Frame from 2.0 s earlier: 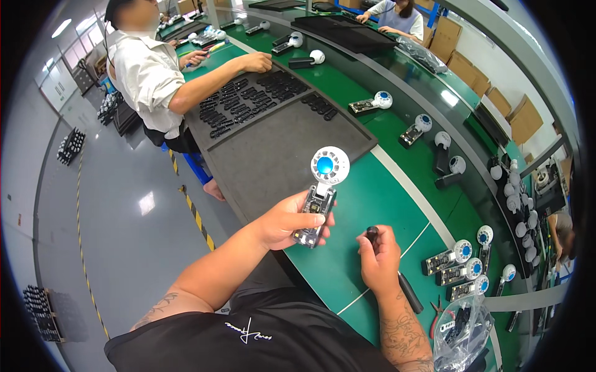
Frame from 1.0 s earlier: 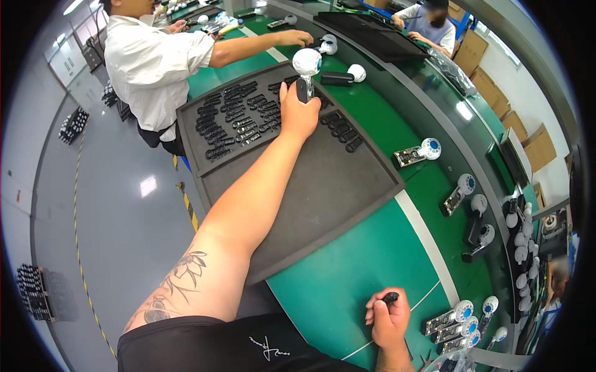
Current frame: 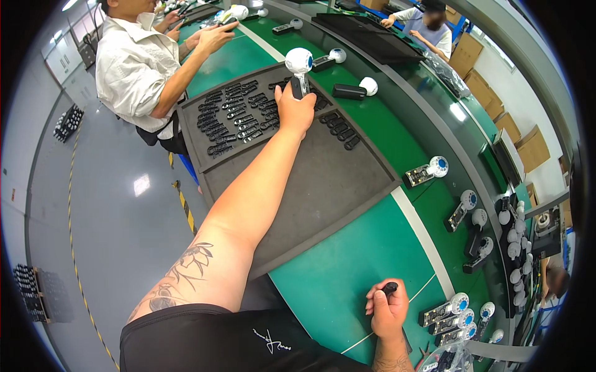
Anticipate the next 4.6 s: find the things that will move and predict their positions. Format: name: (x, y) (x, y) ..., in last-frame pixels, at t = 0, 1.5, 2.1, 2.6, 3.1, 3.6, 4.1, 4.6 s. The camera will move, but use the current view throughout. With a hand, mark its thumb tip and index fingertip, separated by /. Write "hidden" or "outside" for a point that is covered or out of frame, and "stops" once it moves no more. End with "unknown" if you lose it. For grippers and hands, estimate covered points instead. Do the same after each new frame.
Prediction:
handheld fan with white head: (299, 73) (313, 187) (369, 248) (378, 266) (362, 259) (359, 254) (339, 244) (315, 237)
small mallet with black handle: (407, 355) (407, 355) (407, 355) (407, 355) (402, 309) (418, 365) (387, 322) (354, 271)
small black plastic cover: (388, 289) (358, 291) (379, 298) (371, 293) hidden hidden hidden hidden
left hand: (309, 97)/(301, 88) (311, 204)/(322, 201) (354, 299)/(365, 259) (355, 302)/(374, 270) (342, 304)/(363, 267) (339, 303)/(359, 262) (317, 297)/(341, 247) (305, 272)/(320, 241)
right hand: (377, 292)/(380, 287) (372, 286)/(357, 284) (380, 305)/(389, 280) (365, 304)/(379, 292) (389, 323)/(397, 307) (370, 316)/(372, 297) (369, 322)/(374, 303) (352, 276)/(344, 253)

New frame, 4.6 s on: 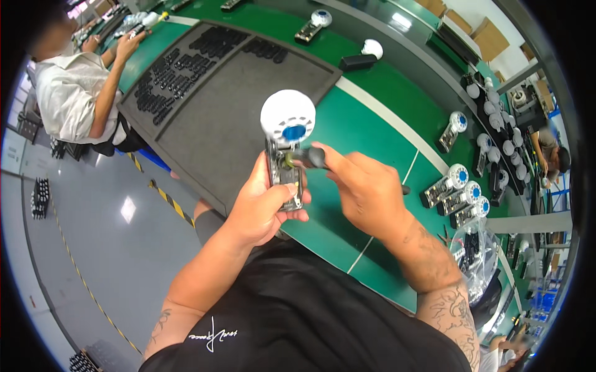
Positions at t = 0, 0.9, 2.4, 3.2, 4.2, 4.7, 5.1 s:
handheld fan with white head: (287, 149) (413, 166) (377, 178) (376, 162) (413, 78) (450, 97) (458, 114)
handheld fan with white head: (453, 131) (453, 131) (453, 131) (453, 131) (493, 183) (492, 153) (488, 145)
small mallet with black handle: (340, 167) (381, 220) (405, 207) (388, 205) (392, 216) stops
left hand: (291, 190)/(295, 153) (350, 151)/(360, 154) (345, 202)/(351, 176) (338, 189)/(351, 165) (371, 61)/(367, 49) (408, 93)/(417, 77) (441, 156)/(455, 147)
right hand: (342, 177)/(322, 153) (372, 222)/(372, 207) (397, 218)/(397, 199) (386, 209)/(386, 194) (481, 186)/(480, 190) (482, 156)/(482, 160) (477, 166)/(484, 161)

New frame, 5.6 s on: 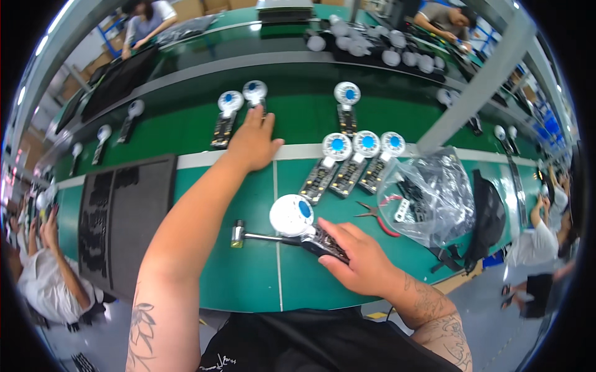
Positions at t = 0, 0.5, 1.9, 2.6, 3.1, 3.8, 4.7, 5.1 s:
handheld fan with white head: (307, 230) (282, 226) (244, 209) (270, 202) (282, 189) (202, 221) (180, 217) (167, 216)
small black plastic cover: hidden hidden (263, 259) (298, 218) (325, 221) (299, 247) (212, 244) (187, 236)
left hand: (270, 140)/(261, 115) (252, 176)/(244, 148) (241, 263)/(242, 259) (270, 216)/(261, 172) (274, 223)/(276, 195) (193, 243)/(214, 228) (201, 269)/(189, 218) (194, 258)/(163, 217)
right hand: (328, 263)/(323, 226) (314, 255)/(306, 220) (264, 255)/(249, 249) (300, 222)/(291, 207) (320, 224)/(308, 204) (302, 255)/(290, 230) (218, 252)/(210, 219) (196, 250)/(187, 228)

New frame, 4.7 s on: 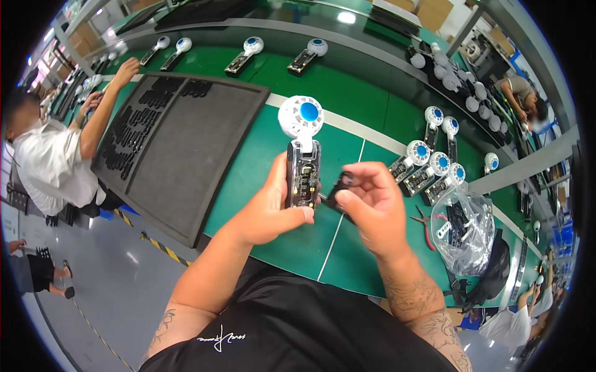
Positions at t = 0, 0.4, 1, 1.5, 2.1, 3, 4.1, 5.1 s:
handheld fan with white head: (303, 152) (281, 143) (255, 135) (253, 131) (246, 147) (278, 144) (405, 108) (405, 108)
handheld fan with white head: (244, 56) (244, 56) (244, 56) (244, 56) (244, 56) (244, 56) (333, 73) (207, 75)
small mallet with black handle: (343, 212) (343, 212) (406, 196) (315, 184) (343, 208) stops
small black plastic cover: (339, 190) (300, 172) hidden hidden hidden hidden hidden hidden
left hand: (308, 209)/(310, 157) (296, 196)/(289, 144) (270, 186)/(272, 142) (265, 187)/(268, 145) (256, 166)/(269, 159) (273, 187)/(287, 166) (336, 88)/(328, 70) (199, 95)/(194, 87)
right hand: (342, 199)/(348, 168) (303, 189)/(304, 166) (343, 203)/(346, 169) (315, 202)/(303, 173) (338, 212)/(330, 192) (332, 212)/(327, 198) (337, 213)/(334, 199) (337, 215)/(333, 202)

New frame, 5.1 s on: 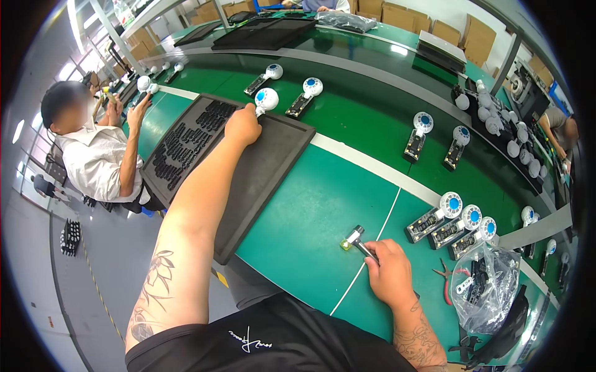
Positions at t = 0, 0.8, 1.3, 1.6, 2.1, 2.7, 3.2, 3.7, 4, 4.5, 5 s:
handheld fan with white head: (262, 106) (350, 313) (320, 214) (312, 203) (333, 200) (333, 208) (378, 235) (380, 236) (376, 233) (345, 222) (324, 222)
small mallet with black handle: (372, 256) (369, 256) (369, 256) (369, 256) (369, 256) (369, 256) (369, 256) (369, 256) (369, 256) (378, 264) (373, 272)
small black plastic cover: hidden hidden (371, 278) (374, 275) (377, 281) (366, 278) (365, 253) (366, 253) hidden hidden hidden
left hand: (253, 126)/(249, 118) (350, 279)/(357, 279) (323, 240)/(336, 217) (319, 217)/(328, 201) (332, 211)/(342, 196) (332, 221)/(347, 213) (362, 275)/(367, 227) (361, 270)/(363, 224) (355, 266)/(363, 223) (335, 263)/(350, 221) (327, 255)/(338, 213)
right hand: (370, 263)/(368, 250) (367, 277)/(352, 263) (374, 280)/(364, 257) (379, 280)/(374, 255) (377, 286)/(381, 260) (367, 287)/(371, 259) (362, 266)/(373, 243) (363, 267)/(371, 247) (369, 265)/(375, 247) (383, 263)/(387, 256) (372, 272)/(360, 253)

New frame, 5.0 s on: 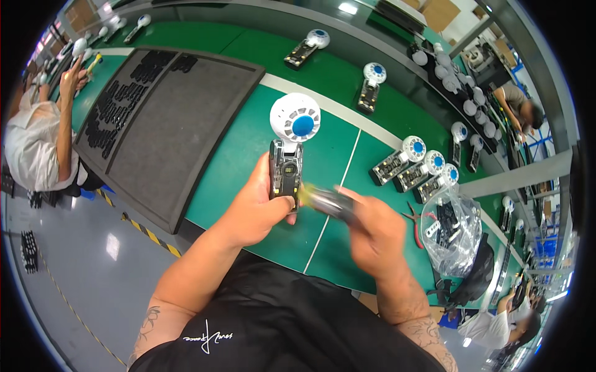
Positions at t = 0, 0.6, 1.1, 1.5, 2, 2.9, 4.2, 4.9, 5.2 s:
handheld fan with white head: (290, 149) (281, 152) (268, 143) (265, 143) (252, 142) (325, 46) stops
handheld fan with white head: hidden hidden hidden hidden hidden hidden (504, 234) (526, 229) (293, 133)
small mallet with black handle: (346, 209) (359, 175) (336, 201) (335, 198) (336, 195) (342, 203) (333, 199) stops
left hand: (292, 194)/(299, 145) (287, 182)/(291, 157) (275, 169)/(290, 152) (274, 169)/(291, 148) (261, 165)/(276, 149) (387, 166)/(392, 138) (348, 155)/(369, 132) (437, 226)/(454, 173) (315, 179)/(317, 154)
right hand: (345, 210)/(332, 187) (356, 196)/(347, 167) (340, 207)/(330, 191) (337, 204)/(329, 188) (335, 203)/(326, 187) (318, 200)/(313, 192) (500, 239)/(496, 241) (507, 251)/(513, 234) (366, 231)/(365, 209)

